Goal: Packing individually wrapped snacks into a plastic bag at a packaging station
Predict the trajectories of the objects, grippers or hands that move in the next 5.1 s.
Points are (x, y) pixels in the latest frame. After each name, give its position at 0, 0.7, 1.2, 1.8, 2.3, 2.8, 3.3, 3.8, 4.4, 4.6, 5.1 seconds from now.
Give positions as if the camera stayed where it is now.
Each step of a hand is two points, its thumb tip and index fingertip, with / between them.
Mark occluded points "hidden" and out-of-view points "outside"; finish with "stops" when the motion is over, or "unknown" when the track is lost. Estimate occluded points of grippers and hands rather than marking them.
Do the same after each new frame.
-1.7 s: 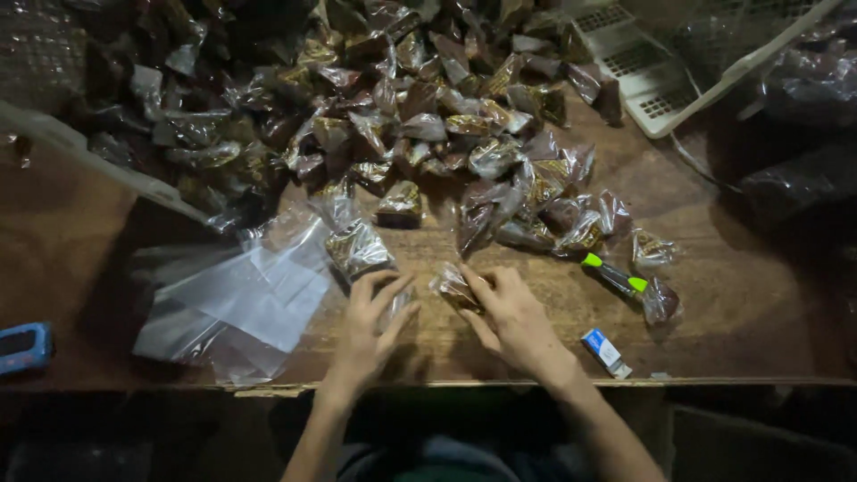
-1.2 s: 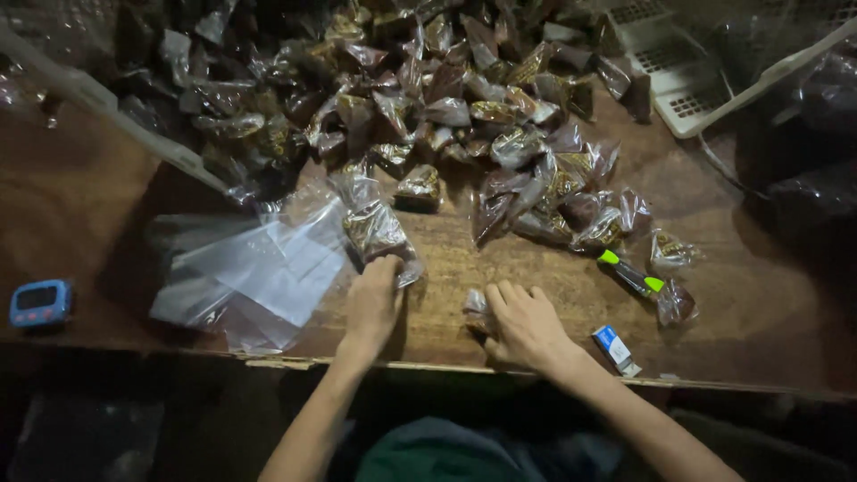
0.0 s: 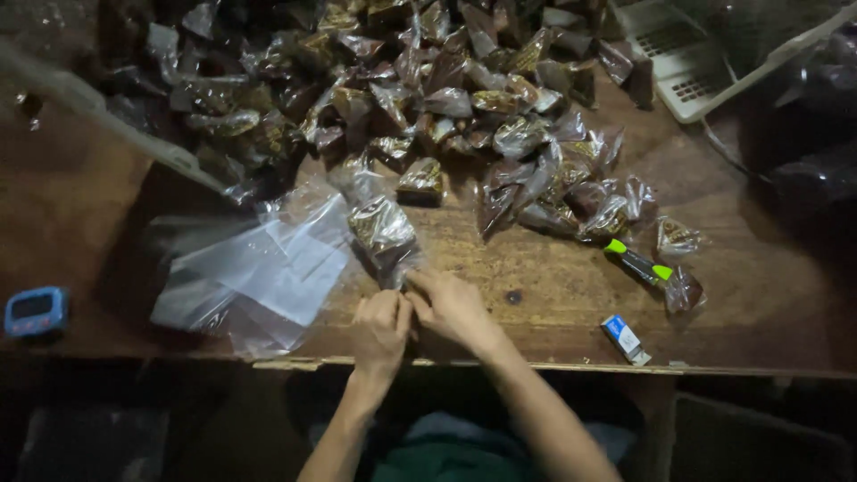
long clear plastic bag of snacks: (386, 238) (396, 244) (383, 247) (384, 245) (384, 245) (384, 245) (388, 247) (387, 243) (383, 227) (397, 217) (404, 238)
bunch of wrapped brown snacks: (416, 297) (423, 271) hidden hidden hidden hidden hidden hidden hidden hidden hidden
wrapped triangular snack with sprinkles: (420, 182) (420, 182) (420, 182) (477, 211) (535, 265) (524, 262) (512, 297) (447, 297) (429, 268) hidden hidden
wrapped triangular brown snack: (495, 204) (495, 204) (495, 204) (495, 204) (508, 191) (494, 281) (503, 289) hidden hidden hidden hidden
left hand: (406, 297)/(402, 310) (432, 320)/(434, 321) (449, 323)/(437, 329) (478, 229)/(479, 198) (495, 219)/(494, 190) (487, 276)/(514, 278) (452, 307)/(440, 254) (442, 293)/(443, 262) (422, 291)/(417, 239) (405, 274)/(416, 233) (375, 310)/(374, 274)
right hand: (408, 293)/(407, 278) (415, 272)/(415, 264) (443, 291)/(431, 277) (519, 262)/(515, 252) (525, 269)/(535, 263) (534, 268)/(512, 258) (510, 322)/(507, 263) (431, 288)/(437, 252) (437, 274)/(445, 282) (428, 303)/(442, 309) (412, 297)/(396, 228)

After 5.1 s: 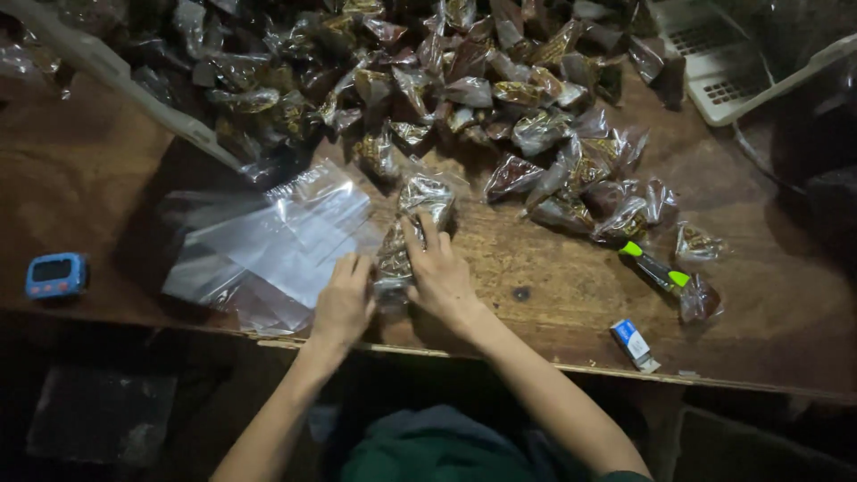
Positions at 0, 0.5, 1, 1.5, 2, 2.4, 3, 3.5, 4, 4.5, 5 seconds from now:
long clear plastic bag of snacks: (414, 230) (390, 221) (455, 239) (447, 173) (450, 177) (450, 177) (450, 177) (459, 192) (472, 204) stops
wrapped triangular dark brown snack: (512, 177) (512, 177) (512, 177) (512, 177) (529, 169) (565, 285) (550, 265) (534, 302) (535, 321) (505, 270) (493, 262)
wrapped brown snack wedge: (549, 181) (549, 181) (549, 181) (549, 181) (549, 181) (548, 177) (518, 282) hidden hidden hidden hidden
left hand: (380, 300)/(381, 265) (401, 298)/(409, 270) (450, 305)/(456, 285) (457, 236)/(450, 222) (515, 179)/(510, 174) (559, 195)/(542, 163) (516, 276)/(534, 282) (459, 274)/(460, 228) (498, 288)/(493, 267) (488, 289)/(482, 274) (482, 294)/(472, 302)
right hand: (418, 290)/(406, 219) (431, 248)/(419, 211) (477, 298)/(479, 244) (492, 311)/(467, 285) (543, 310)/(534, 301) (554, 298)/(563, 288) (562, 274)/(546, 260) (524, 317)/(531, 282) (541, 343)/(534, 312) (513, 273)/(517, 265) (491, 276)/(504, 249)

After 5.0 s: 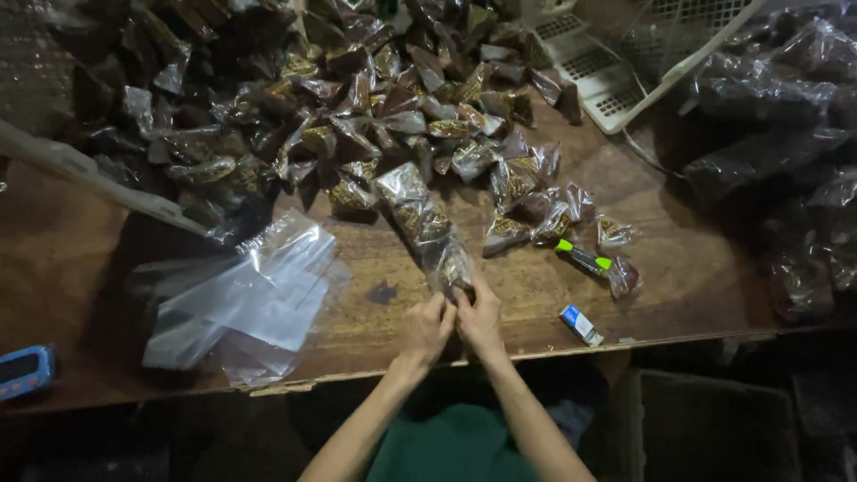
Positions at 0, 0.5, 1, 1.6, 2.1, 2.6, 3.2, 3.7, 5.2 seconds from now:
long clear plastic bag of snacks: (424, 228) (423, 235) (425, 251) (489, 316) (501, 312) (455, 259) (421, 240) (417, 248) (438, 242)
left hand: (451, 304)/(443, 313) (458, 318)/(453, 320) (483, 339)/(472, 336) (510, 309)/(512, 283) (518, 306)/(522, 288) (475, 233)/(464, 201) (442, 287)/(439, 297) (431, 305)/(428, 306) (457, 260)/(448, 253)
right hand: (456, 286)/(462, 262) (447, 288)/(454, 276) (460, 277)/(464, 256) (533, 290)/(521, 265) (571, 293)/(548, 267) (461, 211)/(488, 205) (447, 268)/(460, 255) (432, 309)/(430, 299) (550, 246)/(560, 243)

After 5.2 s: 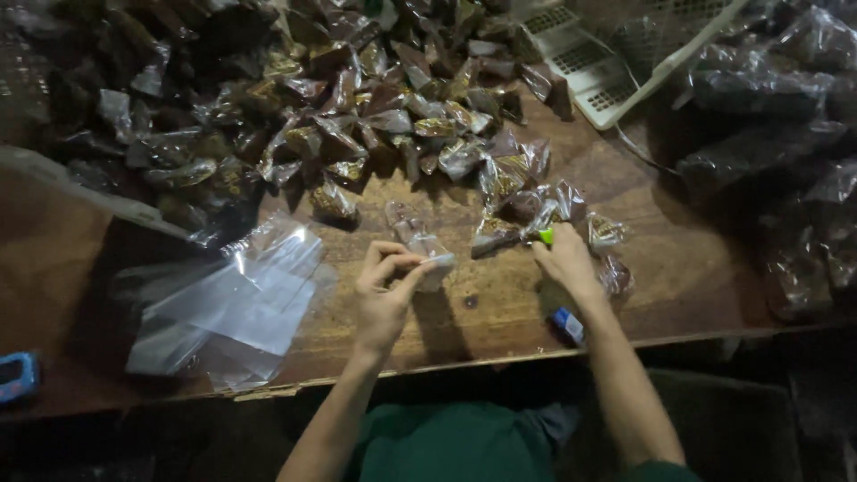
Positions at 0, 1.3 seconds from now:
black and neon green stapler: (558, 245) (499, 242)
right hand: (537, 246)/(548, 243) (506, 204)/(487, 229)

